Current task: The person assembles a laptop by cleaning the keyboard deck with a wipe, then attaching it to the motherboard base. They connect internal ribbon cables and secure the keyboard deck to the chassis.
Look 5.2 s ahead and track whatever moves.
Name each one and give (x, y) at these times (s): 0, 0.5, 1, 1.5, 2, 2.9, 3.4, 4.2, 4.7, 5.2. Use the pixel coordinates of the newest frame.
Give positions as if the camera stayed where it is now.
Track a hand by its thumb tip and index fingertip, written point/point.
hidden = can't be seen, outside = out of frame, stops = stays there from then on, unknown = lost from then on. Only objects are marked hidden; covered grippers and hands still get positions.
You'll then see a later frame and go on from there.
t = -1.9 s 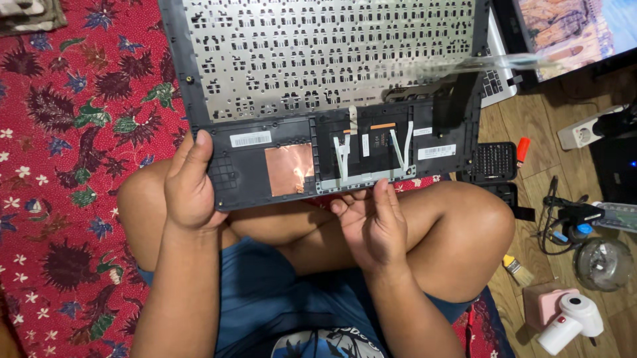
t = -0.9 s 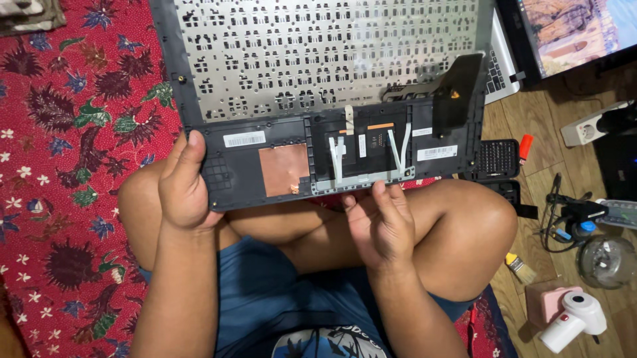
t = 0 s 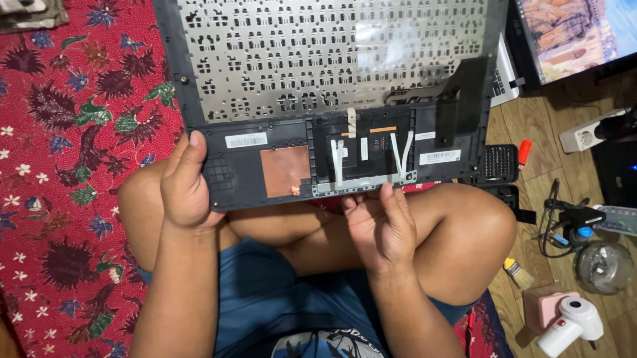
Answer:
light blue laptop keyboard deck: (328, 82) (323, 77) (322, 75) (317, 69) (336, 61) (357, 69) (354, 75) (335, 77) (315, 101) (332, 107)
left hand: (194, 133)/(221, 108) (188, 133)/(214, 106) (189, 134)/(215, 109) (182, 131)/(209, 106) (196, 115)/(216, 95) (211, 115)/(212, 96) (215, 113)/(219, 93) (213, 119)/(223, 101) (238, 129)/(245, 120) (228, 126)/(249, 114)
right hand: (389, 186)/(383, 176) (412, 177)/(402, 163) (387, 184)/(367, 175) (476, 185)/(444, 175) (485, 98)/(478, 85) (495, 130)/(490, 116) (489, 124)/(477, 122) (498, 108)/(484, 95) (353, 174)/(348, 135) (384, 157)/(366, 131)

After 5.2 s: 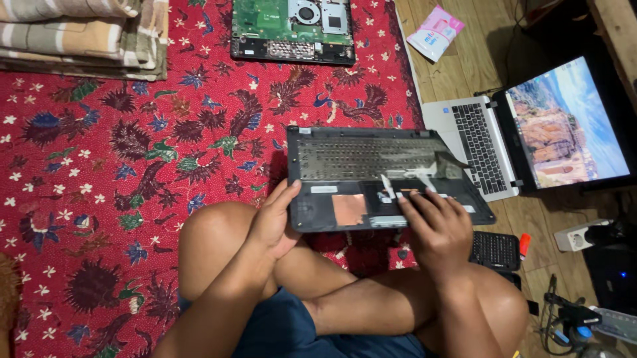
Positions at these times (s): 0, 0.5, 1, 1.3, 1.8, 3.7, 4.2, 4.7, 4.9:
light blue laptop keyboard deck: (378, 177) (463, 133) (456, 147) (460, 149) (501, 143) (469, 151) (489, 75) (383, 24) (382, 30)
open laptop with exposed motherboard: (293, 26) (293, 26) (293, 26) (301, 35) (282, 112) (296, 122) (294, 141) stops
white cleaning wipe: hidden (351, 194) (351, 194) (351, 194) (351, 194) hidden (43, 260) stops
left hand: (296, 181)/(312, 175) (296, 121)/(308, 125) (288, 71)/(291, 70) (284, 79)/(277, 79) (273, 157)/(266, 156) unknown
right hand: (415, 217)/(404, 196) (499, 182)/(500, 172) (482, 168)/(475, 163) (484, 169)/(478, 163) (521, 169)/(508, 157) (507, 175)/(494, 161) (508, 69)/(521, 56) (396, 48)/(393, 33) (380, 64)/(379, 56)

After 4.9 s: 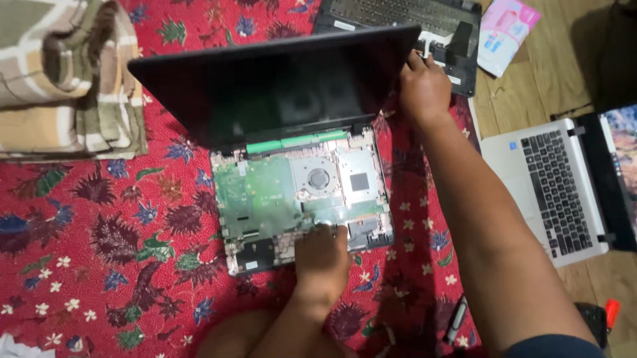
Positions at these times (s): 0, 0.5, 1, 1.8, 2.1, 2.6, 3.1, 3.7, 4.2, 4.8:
light blue laptop keyboard deck: (408, 25) (430, 97) hidden hidden hidden hidden hidden hidden hidden hidden
open laptop with exposed motherboard: (301, 197) (297, 196) (310, 208) (309, 222) (308, 226) stops
left hand: (350, 255)/(340, 235) (246, 214)/(203, 206) (262, 225)/(238, 214) (353, 281)/(353, 269) (352, 274)/(351, 276) (351, 274)/(350, 275) (348, 281)/(352, 281) (342, 283)/(346, 282) stops
right hand: (407, 76)/(404, 65) (400, 214)/(399, 209) (403, 251)/(404, 254) (364, 318)/(369, 277) (365, 316)/(368, 277) (365, 313)/(365, 280) (382, 309)/(368, 278) (383, 305)/(362, 278) (376, 307)/(360, 280) (378, 307)/(359, 283)

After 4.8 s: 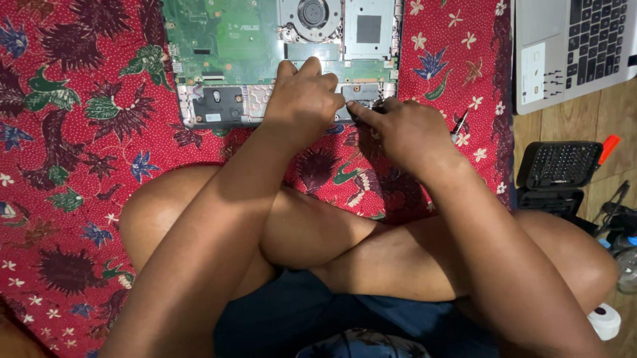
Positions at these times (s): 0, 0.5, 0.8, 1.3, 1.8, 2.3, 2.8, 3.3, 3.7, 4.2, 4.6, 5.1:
open laptop with exposed motherboard: (285, 36) (286, 40) (285, 41) (285, 40) (285, 42) (286, 43) (284, 45) (284, 47) (284, 46) (287, 45) (289, 45) (281, 48)
left hand: (327, 110)/(333, 110) (328, 96)/(339, 92) (319, 101)/(325, 90) (323, 101)/(324, 104) (318, 109)/(328, 102) (334, 102)/(331, 94) (330, 100)/(330, 91) (325, 94)/(326, 93) (327, 98)/(326, 95) (327, 97)/(326, 94) (330, 96)/(330, 93) (343, 112)/(335, 89)
right hand: (373, 135)/(352, 108) (363, 136)/(352, 108) (367, 134)/(351, 107) (361, 135)/(346, 112) (389, 117)/(372, 99) (382, 130)/(375, 115) (379, 136)/(359, 108) (373, 138)/(339, 111) (372, 135)/(338, 108) (374, 147)/(345, 113) (390, 138)/(371, 103) (410, 148)/(390, 112)

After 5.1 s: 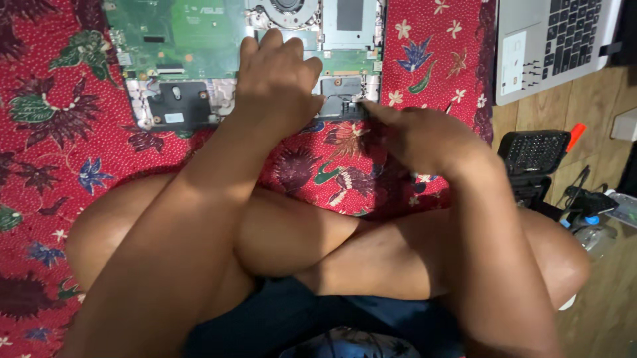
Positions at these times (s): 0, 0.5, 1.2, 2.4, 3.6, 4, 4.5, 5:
open laptop with exposed motherboard: (247, 30) (248, 27) (248, 29) (245, 17) (247, 3) (244, 4) (240, 2) (250, 24)
left hand: (319, 103)/(310, 78) (319, 99)/(313, 84) (312, 98)/(313, 81) (285, 42)/(263, 12) (291, 49)/(274, 18) (289, 50)/(272, 18) (287, 47)/(270, 14) outside
right hand: (390, 142)/(368, 103) (359, 158)/(353, 104) (348, 161)/(351, 104) (315, 181)/(301, 135) (324, 148)/(365, 91) (313, 162)/(343, 95) (304, 169)/(331, 104) (310, 160)/(327, 96)

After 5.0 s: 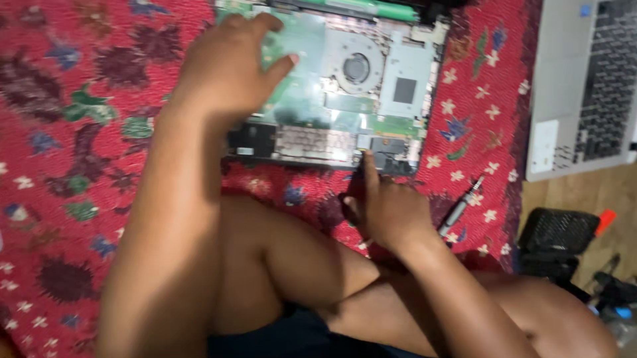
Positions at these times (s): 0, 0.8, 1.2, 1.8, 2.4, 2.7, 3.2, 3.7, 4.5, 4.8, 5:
open laptop with exposed motherboard: (326, 85) (350, 79) (355, 77) (348, 78) (340, 87) (337, 87) (345, 82) (341, 80) (341, 73) (329, 88) (335, 73)
left hand: (290, 61)/(272, 29) (244, 51)/(242, 39) (247, 58)/(242, 40) (250, 40)/(228, 24) outside outside outside outside outside outside (291, 26)/outside
right hand: (348, 201)/(372, 149) (430, 133)/(447, 125) (423, 135)/(444, 129) (421, 134)/(452, 122) (452, 111)/(450, 104) (438, 114)/(447, 106) (444, 109)/(452, 101) (446, 109)/(451, 103) (463, 103)/(453, 94) (435, 102)/(442, 93) (460, 70)/(453, 69)

